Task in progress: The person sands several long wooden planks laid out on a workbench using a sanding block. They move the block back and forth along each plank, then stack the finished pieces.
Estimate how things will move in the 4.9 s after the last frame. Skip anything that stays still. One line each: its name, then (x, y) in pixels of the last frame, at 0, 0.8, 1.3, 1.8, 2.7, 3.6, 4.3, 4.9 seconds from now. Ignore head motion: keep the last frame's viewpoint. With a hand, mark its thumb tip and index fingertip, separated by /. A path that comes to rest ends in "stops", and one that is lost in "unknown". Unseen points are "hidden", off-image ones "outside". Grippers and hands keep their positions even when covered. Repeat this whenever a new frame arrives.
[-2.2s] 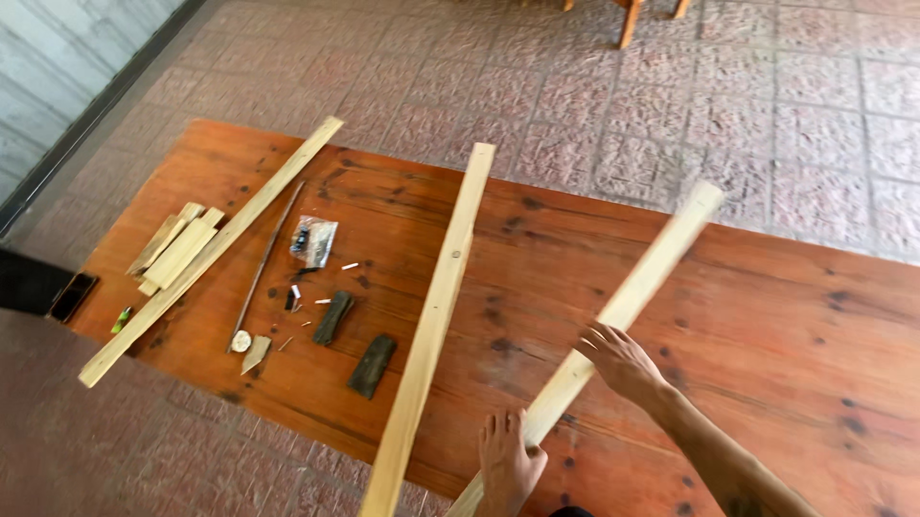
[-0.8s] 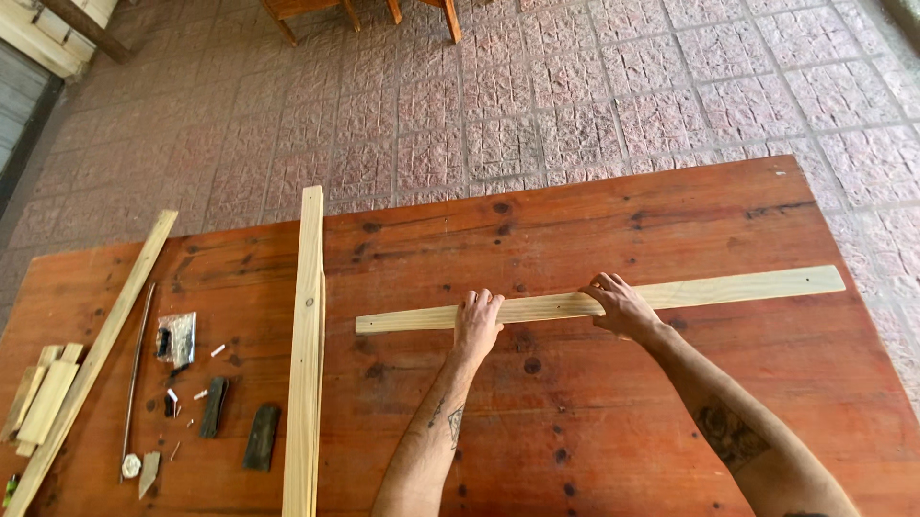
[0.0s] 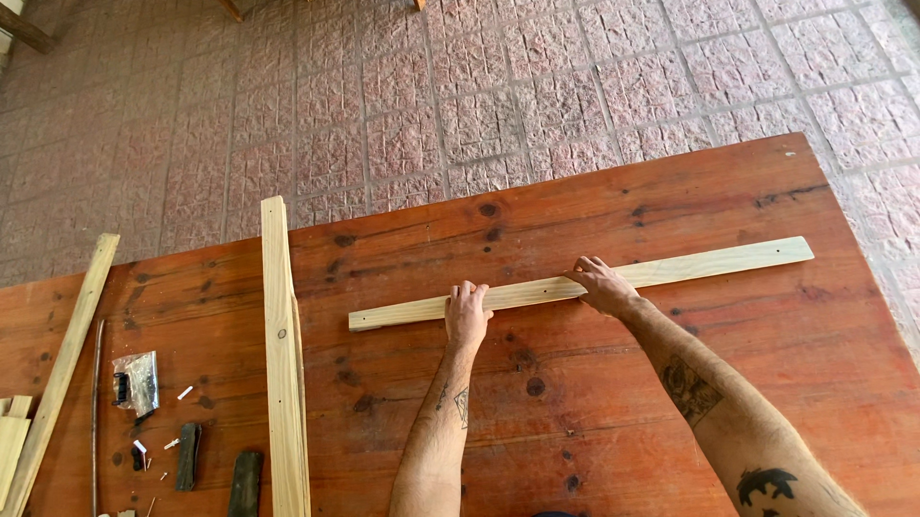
long wooden plank with a dark knot: (282, 393) (282, 393) (282, 393) (282, 393) (284, 400) (465, 432) (590, 480) (558, 359)
left hand: (492, 315)/(486, 288) (514, 447)/(515, 428) outside/(538, 502) outside (309, 477)/(273, 469) outside/(415, 497) (519, 509)/(516, 470) (487, 388)/(485, 355)
right hand: (581, 299)/(563, 274) (636, 430)/(625, 418) (647, 496)/(633, 490) (477, 462)/(466, 459) (297, 364)/(267, 381) (492, 417)/(447, 412) (638, 487)/(621, 444) (594, 372)/(578, 340)

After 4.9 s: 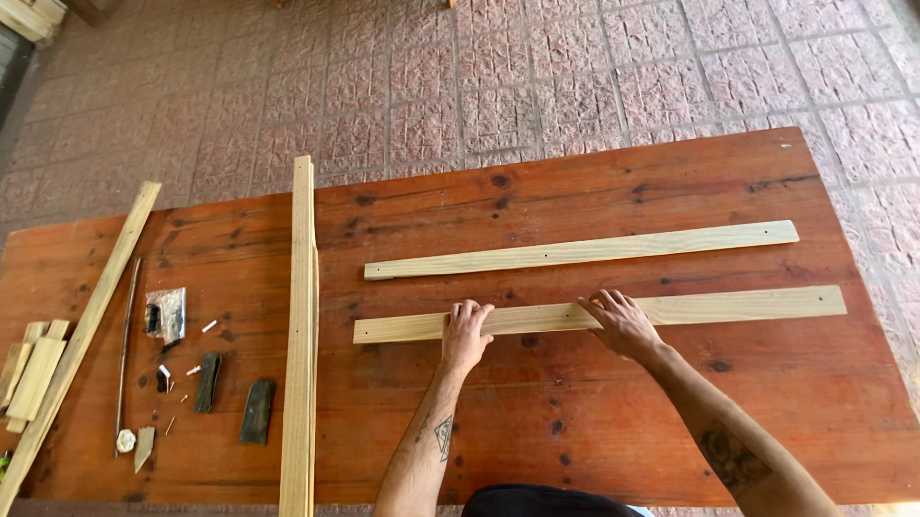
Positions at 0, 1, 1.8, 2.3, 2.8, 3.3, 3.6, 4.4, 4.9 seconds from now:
long wooden plank with a dark knot: (559, 317) (557, 301) (559, 300) stops
left hand: (491, 341)/(492, 310) (488, 323)/(488, 293) (489, 323)/(489, 295) (492, 323)/(493, 295) (492, 322)/(490, 292) (525, 420)/(526, 403) (508, 439)/(508, 423) (329, 447)/(319, 432) (322, 404)/(285, 393)
right hand: (592, 333)/(579, 302) (581, 316)/(569, 286) (584, 314)/(569, 284) (588, 317)/(573, 285) (585, 317)/(574, 282) (575, 428)/(566, 408) (578, 437)/(567, 422) (355, 396)/(349, 391) (330, 316)/(299, 314)

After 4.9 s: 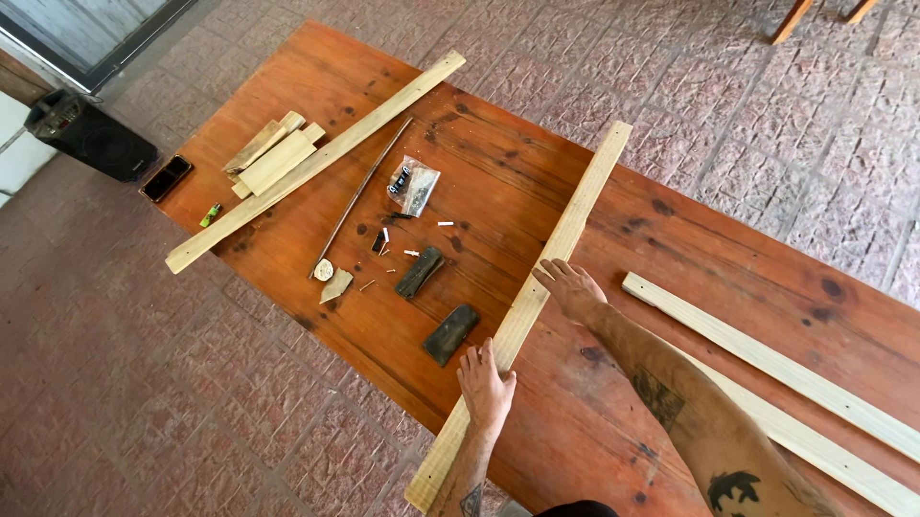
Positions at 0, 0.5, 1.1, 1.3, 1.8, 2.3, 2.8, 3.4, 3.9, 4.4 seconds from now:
long rough tan wooden plank: (530, 297) (530, 296) (667, 460) outside outside outside (812, 507) stops
left hand: (511, 372)/(489, 339) (507, 366)/(488, 337) (580, 508)/(586, 462) outside outside (703, 472)/(732, 446) (697, 455)/(722, 428) stops
right hand: (558, 293)/(532, 271) (552, 281)/(526, 271) (689, 455)/(671, 423) outside outside outside outside/(829, 500) stops

